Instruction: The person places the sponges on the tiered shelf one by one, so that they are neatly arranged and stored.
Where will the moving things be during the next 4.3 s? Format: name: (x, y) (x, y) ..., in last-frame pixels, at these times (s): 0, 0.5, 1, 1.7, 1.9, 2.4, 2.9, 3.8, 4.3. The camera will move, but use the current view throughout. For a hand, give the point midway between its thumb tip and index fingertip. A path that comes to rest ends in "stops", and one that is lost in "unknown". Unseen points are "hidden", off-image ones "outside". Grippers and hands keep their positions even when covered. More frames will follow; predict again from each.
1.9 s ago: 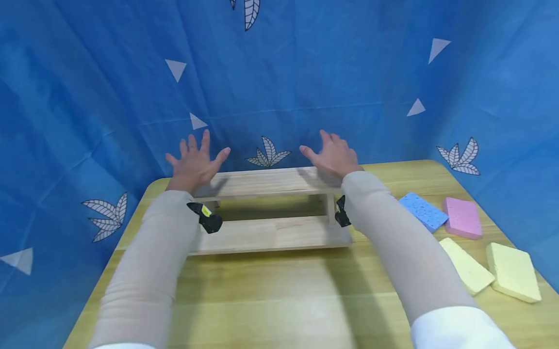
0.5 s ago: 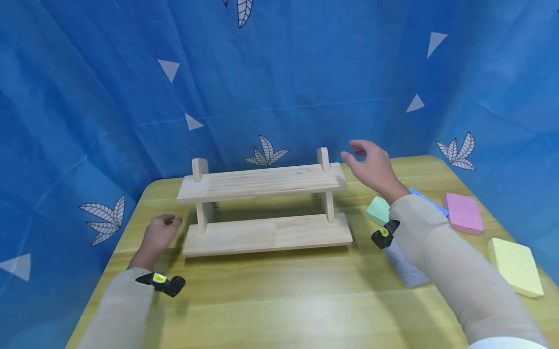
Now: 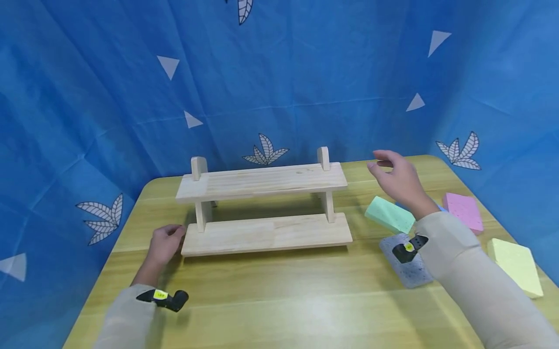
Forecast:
left hand: (187, 225) (195, 229) (194, 231) stops
right hand: (372, 158) (404, 162) (438, 190) (477, 216) (493, 225) (529, 247) (526, 263) (522, 272) (517, 272)

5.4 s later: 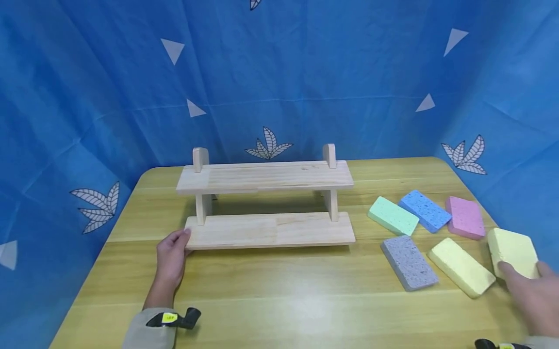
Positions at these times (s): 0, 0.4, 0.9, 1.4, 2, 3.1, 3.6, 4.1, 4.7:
yellow sponge: (514, 255) (495, 235) (455, 212) (410, 184) (370, 167) (321, 176) (295, 179) (263, 183) (231, 185)
right hand: (518, 261) (500, 242) (465, 216) (419, 188) (383, 170) (332, 177) (307, 178) (274, 180) (242, 183)

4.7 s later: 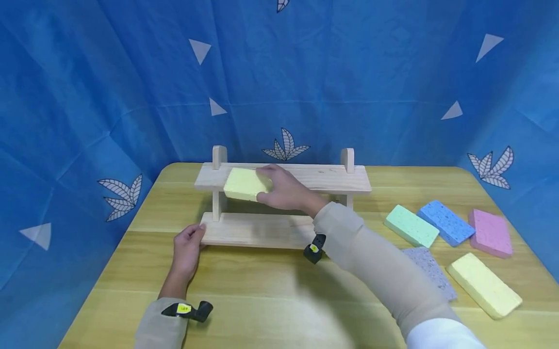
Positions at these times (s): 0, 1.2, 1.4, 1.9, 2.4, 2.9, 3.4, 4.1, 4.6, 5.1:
yellow sponge: (248, 184) (214, 176) stops
right hand: (259, 182) (226, 174) (227, 174) (229, 173) (238, 171) (249, 173) (266, 174) (286, 178) (304, 182) (327, 185)

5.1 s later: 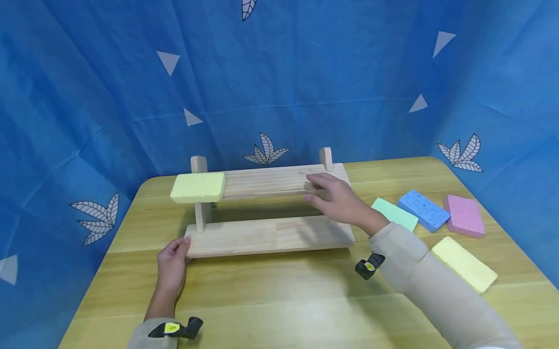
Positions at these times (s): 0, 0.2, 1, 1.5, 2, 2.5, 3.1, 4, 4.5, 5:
right hand: (307, 186) (317, 187) (372, 195) (418, 212) (446, 225) (467, 238) (478, 250) (473, 265) (472, 264) (481, 255)

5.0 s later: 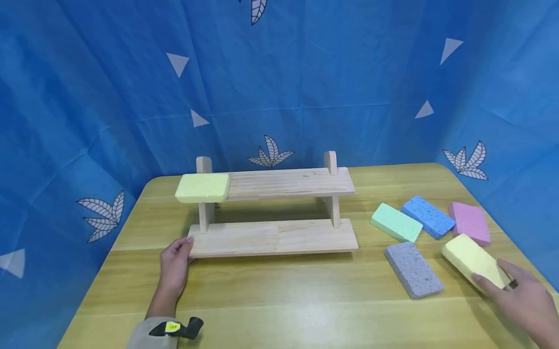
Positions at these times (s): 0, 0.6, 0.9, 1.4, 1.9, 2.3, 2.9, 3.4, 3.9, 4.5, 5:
yellow sponge: (475, 263) (460, 235) (436, 221) (399, 203) (342, 189) (309, 188) (287, 187) (271, 185) (259, 183) stops
right hand: (486, 263) (467, 237) (444, 223) (406, 206) (350, 191) (318, 187) (295, 185) (279, 182) (268, 180) stops

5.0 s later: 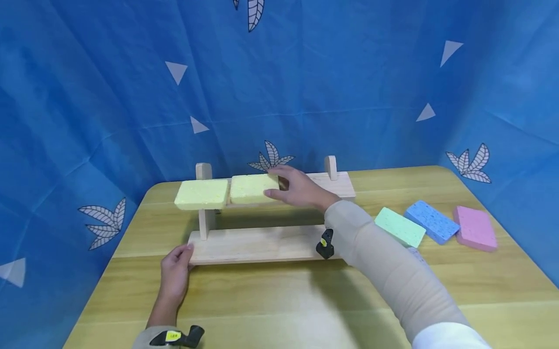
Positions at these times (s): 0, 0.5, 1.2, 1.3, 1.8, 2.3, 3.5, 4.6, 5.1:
right hand: (267, 182) (277, 180) (292, 181) (294, 181) (318, 188) (348, 195) (420, 230) (428, 273) (420, 276)

